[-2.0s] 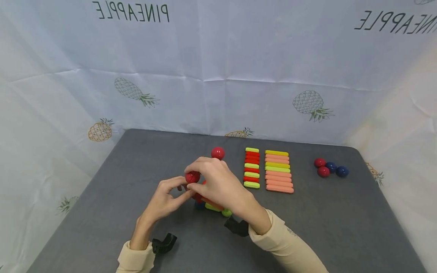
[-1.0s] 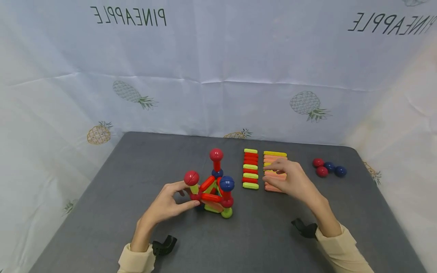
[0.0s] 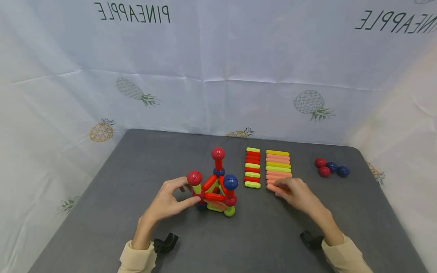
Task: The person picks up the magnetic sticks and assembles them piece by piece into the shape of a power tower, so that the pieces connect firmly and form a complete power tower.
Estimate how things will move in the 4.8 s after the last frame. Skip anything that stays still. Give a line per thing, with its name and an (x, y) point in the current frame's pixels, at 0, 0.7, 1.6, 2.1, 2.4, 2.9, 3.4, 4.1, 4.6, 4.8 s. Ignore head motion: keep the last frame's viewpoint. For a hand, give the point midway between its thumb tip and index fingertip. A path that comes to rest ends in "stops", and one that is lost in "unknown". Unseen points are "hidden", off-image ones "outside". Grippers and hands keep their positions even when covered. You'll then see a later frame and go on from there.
long pink magnetic stick: (276, 189) (214, 160) (211, 188) (210, 189) (209, 189) (214, 191) (205, 188) (203, 168) (202, 169) (206, 172)
long pink magnetic stick: (272, 182) (272, 182) (272, 182) (272, 182) (272, 182) (272, 182) (281, 184) (275, 182) (264, 162) (241, 160)
left hand: (197, 195) (192, 181) (195, 182) (194, 182) (193, 183) (204, 196) (204, 186) (202, 185) (205, 196) (204, 200)
right hand: (275, 192) (213, 161) (208, 190) (207, 190) (205, 191) (233, 168) (281, 188) (277, 185) (262, 164) (239, 161)

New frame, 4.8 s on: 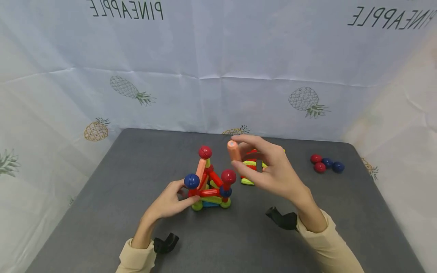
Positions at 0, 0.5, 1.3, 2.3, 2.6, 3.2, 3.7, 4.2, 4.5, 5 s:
long pink magnetic stick: (201, 168) (201, 165) (201, 167) (201, 169) (201, 169) (214, 173) (214, 168) (215, 168) hidden hidden
long pink magnetic stick: (234, 152) (203, 178) (208, 182) (209, 187) (203, 187) (201, 181) (201, 171) (201, 169) (204, 169) (205, 164)
long pink magnetic stick: (273, 173) (273, 173) (273, 173) (272, 175) (272, 176) (272, 179) (267, 162) (234, 157) (214, 167) (201, 181)
left hand: (199, 196) (199, 196) (191, 182) (198, 198) (195, 194) (196, 183) (181, 174) (204, 193) (200, 193) (197, 186)
right hand: (233, 155) (201, 182) (207, 190) (229, 167) (269, 174) (273, 184) (266, 166) (232, 156) (211, 167) (203, 184)

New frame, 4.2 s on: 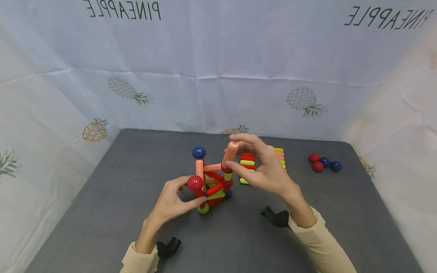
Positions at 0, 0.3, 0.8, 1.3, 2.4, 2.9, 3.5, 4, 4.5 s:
long pink magnetic stick: (213, 168) hidden hidden hidden (216, 169) (217, 172) (220, 176) stops
long pink magnetic stick: (199, 168) (202, 169) (203, 163) (203, 163) (203, 165) (204, 168) (208, 175) stops
long pink magnetic stick: (230, 155) (212, 165) (202, 179) (204, 180) (209, 182) (209, 185) (216, 192) stops
short lime magnetic stick: (244, 181) (244, 181) (244, 181) (244, 181) (244, 181) (247, 181) (247, 182) (226, 157) (222, 166)
left hand: (202, 193) (198, 193) (195, 186) (189, 177) (198, 191) (199, 193) (203, 203) stops
right hand: (230, 155) (209, 166) (201, 184) (202, 184) (240, 162) (247, 183) (244, 184) (225, 160) (219, 169)

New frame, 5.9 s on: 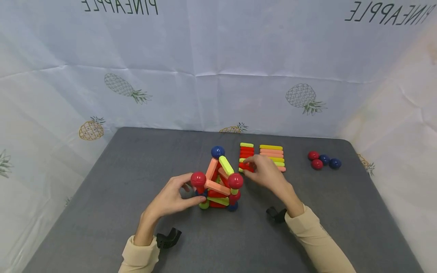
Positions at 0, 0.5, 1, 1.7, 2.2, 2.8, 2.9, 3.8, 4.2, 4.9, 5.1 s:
magnetic stick and ball tower: (218, 184) (217, 185) (216, 186) (216, 185) (215, 184) (213, 183) (211, 181) (211, 187) (209, 184) (206, 174) (206, 174)
long pink magnetic stick: (223, 174) hidden hidden hidden (220, 173) (219, 172) (217, 170) (208, 177) (207, 175) (200, 162) hidden
long pink magnetic stick: (212, 168) (212, 167) (212, 165) (212, 166) (209, 167) (208, 167) (206, 164) (201, 188) (203, 190) (205, 174) (204, 174)
short lime magnetic stick: (226, 165) (224, 163) (223, 160) (224, 161) (224, 166) (222, 165) (220, 163) (208, 167) (205, 166) (197, 153) (199, 153)
short red magnetic stick: (247, 167) (217, 168) (216, 178) (218, 179) (214, 181) (211, 180) (209, 177) (220, 179) (221, 175) (217, 162) (216, 158)
short lime magnetic stick: (242, 170) (242, 170) hidden hidden (244, 170) (244, 174) (243, 174) (251, 165) (254, 152) (211, 155) (206, 160)
left hand: (204, 193) (197, 184) (197, 184) (201, 187) (199, 190) (200, 193) (198, 190) (194, 198) (207, 191) (205, 177) (206, 179)
right hand: (244, 170) (215, 173) (211, 185) (218, 182) (247, 167) (243, 177) (242, 178) (248, 168) (252, 153) (207, 159) (202, 165)

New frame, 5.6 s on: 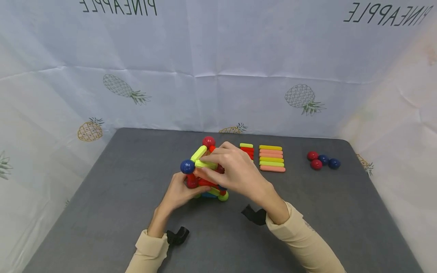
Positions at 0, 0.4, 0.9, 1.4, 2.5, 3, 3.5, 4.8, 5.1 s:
long pink magnetic stick: hidden hidden (203, 159) (203, 160) (205, 163) (205, 163) (205, 162) (206, 168) (211, 171)
short lime magnetic stick: (199, 153) (199, 154) (198, 154) (199, 155) (200, 157) (201, 157) (201, 156) (204, 158) (208, 161)
short red magnetic stick: (212, 149) (212, 149) (216, 155) (216, 155) (218, 158) (217, 156) (217, 157) (203, 144) (202, 148)
short lime magnetic stick: (206, 164) (205, 167) (205, 168) (205, 168) (207, 171) (207, 171) (207, 171) (190, 152) (191, 160)
short red magnetic stick: (244, 166) (244, 166) (244, 166) (244, 169) (231, 145) (224, 161) (226, 160) (217, 138) (216, 138)
short lime magnetic stick: (246, 161) (246, 161) (246, 161) (246, 161) hidden hidden hidden (243, 158) (245, 142)
left hand: (206, 180) (206, 181) (205, 182) (206, 182) (207, 183) (207, 183) (207, 182) (198, 169) (196, 175)
right hand: (200, 169) (199, 171) (235, 158) (241, 171) (230, 148) (223, 164) (228, 159) (241, 160) (243, 143)

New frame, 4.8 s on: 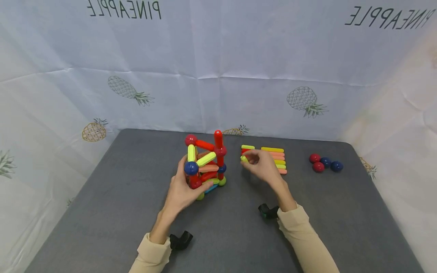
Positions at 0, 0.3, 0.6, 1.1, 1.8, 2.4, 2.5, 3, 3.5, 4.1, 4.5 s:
long pink magnetic stick: (208, 168) (213, 172) (217, 173) (217, 173) hidden hidden hidden hidden hidden hidden hidden
short lime magnetic stick: (206, 159) (210, 162) (214, 163) (215, 162) (217, 159) (211, 155) stops
short red magnetic stick: (205, 145) (204, 149) (206, 151) (206, 152) (206, 152) (195, 155) stops
short lime magnetic stick: (192, 153) (193, 161) (197, 164) (195, 163) (195, 163) (203, 168) (206, 170) stops
short red magnetic stick: (218, 139) (218, 139) (222, 141) (221, 141) (222, 140) (201, 133) (198, 135) stops
short lime magnetic stick: (244, 159) (246, 143) (228, 157) (203, 170) (204, 169) (222, 156) (224, 154) stops
short red magnetic stick: (248, 158) (248, 158) (248, 158) (248, 158) (248, 158) (246, 158) (246, 158) (245, 158) (245, 161) (243, 142) (251, 130)
left hand: (200, 170) (198, 175) (198, 180) (195, 175) (192, 170) (194, 181) (195, 185) (197, 187) stops
right hand: (242, 161) (244, 144) (227, 159) (201, 174) (200, 177) (216, 166) (218, 165) (241, 152) (245, 163) (242, 140) (251, 128)

